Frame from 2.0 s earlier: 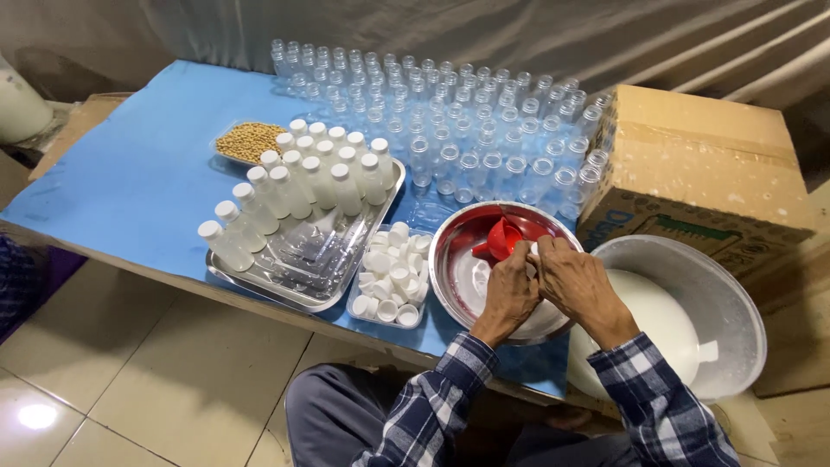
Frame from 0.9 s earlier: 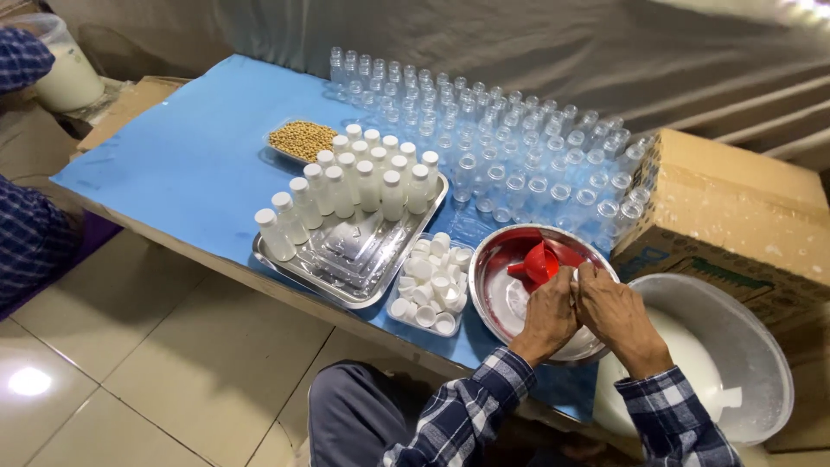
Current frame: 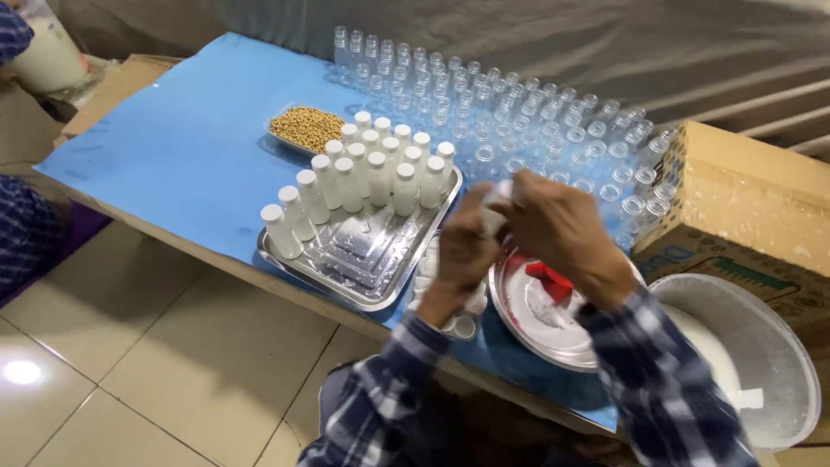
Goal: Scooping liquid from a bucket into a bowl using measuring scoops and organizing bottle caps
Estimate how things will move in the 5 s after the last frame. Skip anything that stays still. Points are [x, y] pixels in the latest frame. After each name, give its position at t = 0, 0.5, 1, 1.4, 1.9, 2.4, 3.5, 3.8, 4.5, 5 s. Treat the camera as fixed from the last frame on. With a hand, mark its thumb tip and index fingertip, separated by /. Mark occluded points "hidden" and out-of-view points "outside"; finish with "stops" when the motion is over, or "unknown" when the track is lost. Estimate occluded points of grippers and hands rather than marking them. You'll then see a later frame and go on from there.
filled bottle with white cap: [495, 209] [425, 198] [430, 193] [424, 194] stops
left hand: [520, 231]/[510, 215] [417, 227]/[407, 223] [411, 225]/[408, 225] [409, 231]/[404, 225] [410, 234]/[407, 222] [416, 232]/[408, 211] [417, 234]/[409, 213] [418, 236]/[408, 215] [416, 236]/[402, 216] [407, 231]/[400, 232]
right hand: [496, 205]/[520, 199] [422, 188]/[442, 181] [418, 195]/[441, 181] [422, 205]/[440, 194] [426, 209]/[440, 202] [431, 211]/[441, 202] [430, 215]/[442, 215] [430, 215]/[441, 216] [428, 223]/[438, 218] [443, 224]/[445, 215]

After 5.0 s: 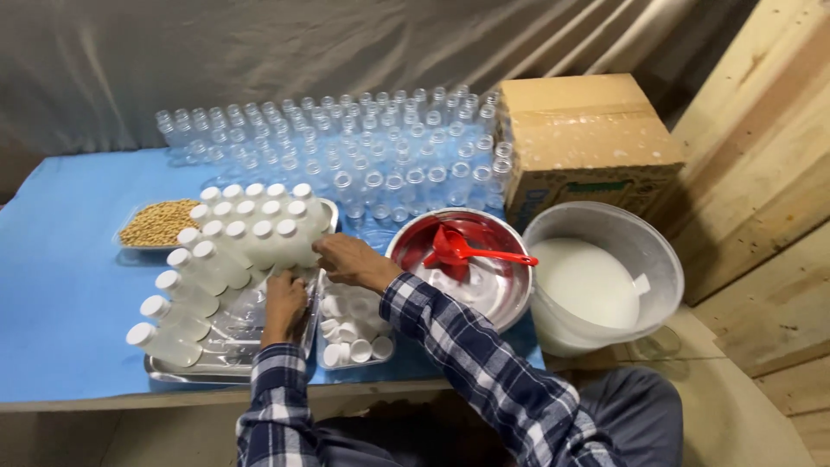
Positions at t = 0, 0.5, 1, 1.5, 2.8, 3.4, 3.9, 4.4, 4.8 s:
clear uncapped plastic bottle: [348, 196] [348, 196] [348, 196] [340, 192] [460, 269] [478, 279] stops
red funnel: [447, 248] [447, 248] [447, 248] [447, 248] [447, 248] [447, 248] [446, 247] [430, 247] [428, 240]
red long-handled measuring scoop: [486, 254] [486, 254] [486, 254] [486, 254] [486, 254] [486, 254] [485, 258] [496, 253] [506, 254]
left hand: [305, 280]/[300, 284] [313, 281]/[305, 285] [357, 246]/[346, 232] [358, 235]/[345, 218] [456, 287]/[438, 253] [436, 264]/[423, 261] [442, 251]/[431, 253] [416, 256]/[413, 263] [406, 251]/[405, 261]
right hand: [323, 264]/[323, 254] [428, 254]/[417, 227] [405, 214]/[401, 205] [355, 201]/[332, 179] [463, 261]/[455, 242] [471, 268]/[468, 243] [500, 266]/[500, 256] [526, 275]/[521, 266] [529, 277]/[537, 274]

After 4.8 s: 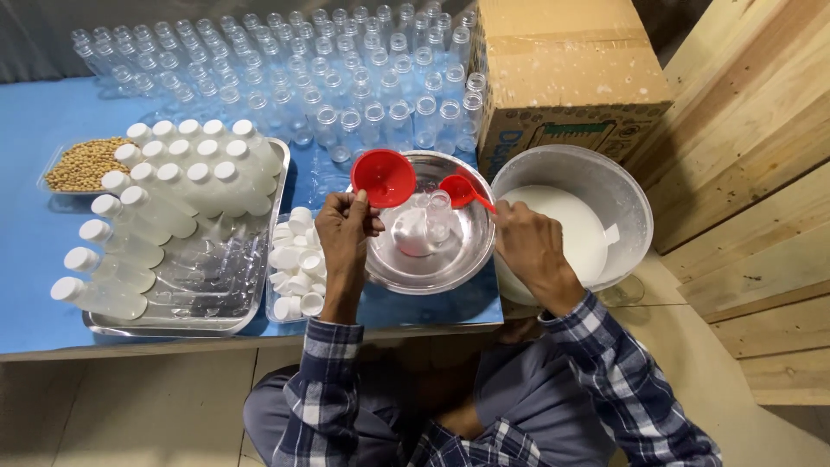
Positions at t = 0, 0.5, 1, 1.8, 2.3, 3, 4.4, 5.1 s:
red funnel: [383, 178] [430, 169] [428, 186] [434, 187] [433, 184] [433, 183] [430, 176] [432, 175]
red long-handled measuring scoop: [472, 195] [484, 224] [512, 199] [546, 216] [525, 212] [549, 195] hidden hidden
left hand: [359, 190]/[361, 202] [399, 183]/[399, 197] [404, 196]/[401, 209] [408, 197]/[404, 209] [411, 198]/[406, 208] [409, 197]/[405, 208] [402, 201]/[407, 209] [400, 198]/[403, 208]
right hand: [495, 220]/[503, 217] [509, 226]/[513, 227] [552, 206]/[561, 202] [553, 214]/[560, 214] [540, 218]/[539, 220] [546, 209]/[546, 209] [547, 216]/[553, 230] [544, 220]/[552, 235]

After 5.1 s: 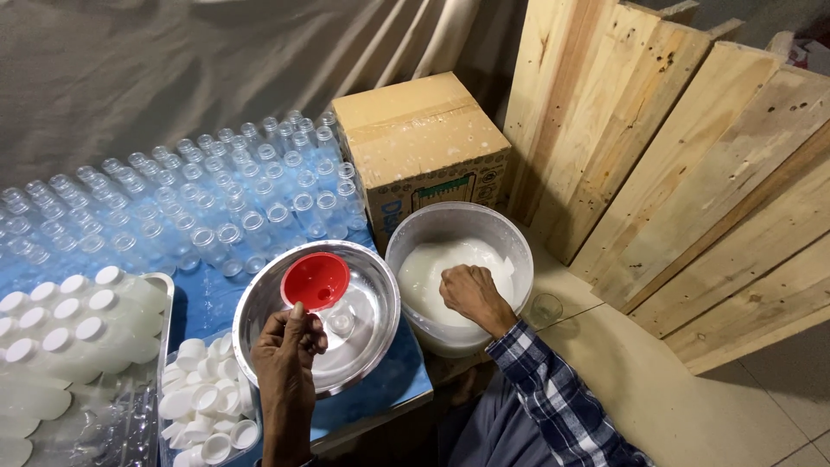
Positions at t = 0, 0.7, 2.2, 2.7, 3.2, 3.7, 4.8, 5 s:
red long-handled measuring scoop: hidden hidden [440, 279] [445, 287] [442, 276] [440, 264] stops
right hand: [448, 281]/[459, 292] [451, 287]/[462, 296] [440, 281]/[442, 287] [444, 295]/[449, 304] [448, 280]/[457, 289] [439, 275]/[443, 274] [458, 259]/[453, 266] [458, 260]/[454, 270]

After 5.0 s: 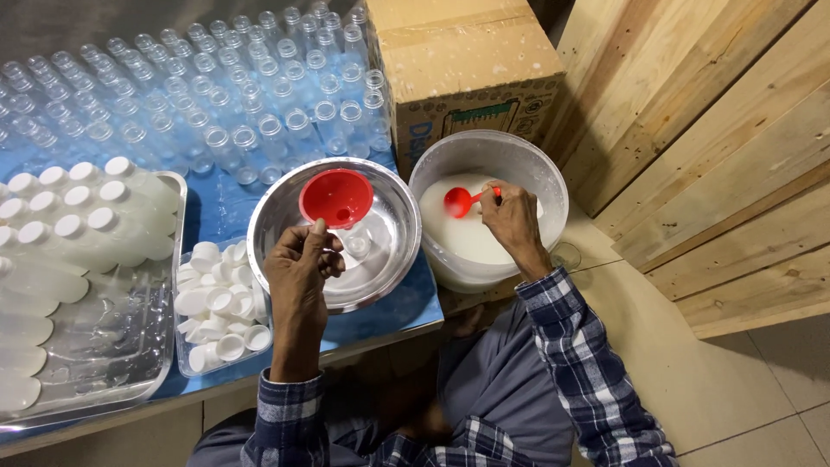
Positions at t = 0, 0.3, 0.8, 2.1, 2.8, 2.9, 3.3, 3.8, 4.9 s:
red long-handled measuring scoop: [472, 198] [472, 197] [481, 174] [405, 179] [464, 200] [464, 203] [465, 200] [442, 160] [462, 188]
right hand: [490, 193]/[483, 204] [489, 191]/[481, 197] [518, 167]/[504, 168] [449, 209]/[437, 199] [475, 203]/[469, 196] [476, 205]/[468, 198] [486, 196]/[479, 192] [501, 146]/[485, 149] [498, 188]/[486, 187]

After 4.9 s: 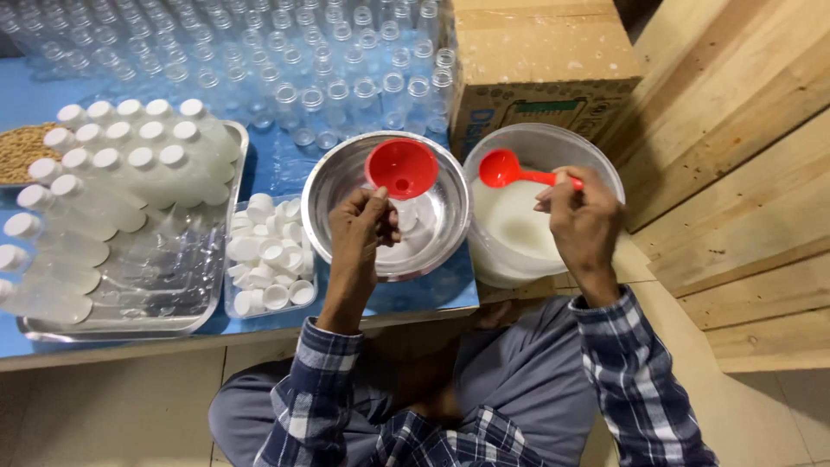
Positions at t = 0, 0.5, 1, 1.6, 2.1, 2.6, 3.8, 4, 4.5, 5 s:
red long-handled measuring scoop: [525, 174] [519, 189] [519, 189] [518, 132] [435, 174] [524, 173] [534, 164] [518, 139] [433, 172] [525, 163]
right hand: [564, 179]/[550, 176] [534, 190]/[526, 186] [541, 188]/[531, 187] [584, 121]/[562, 122] [467, 213]/[453, 199] [550, 178]/[544, 175] [582, 154]/[568, 154] [589, 122]/[567, 126] [460, 197]/[449, 183] [561, 169]/[551, 162]

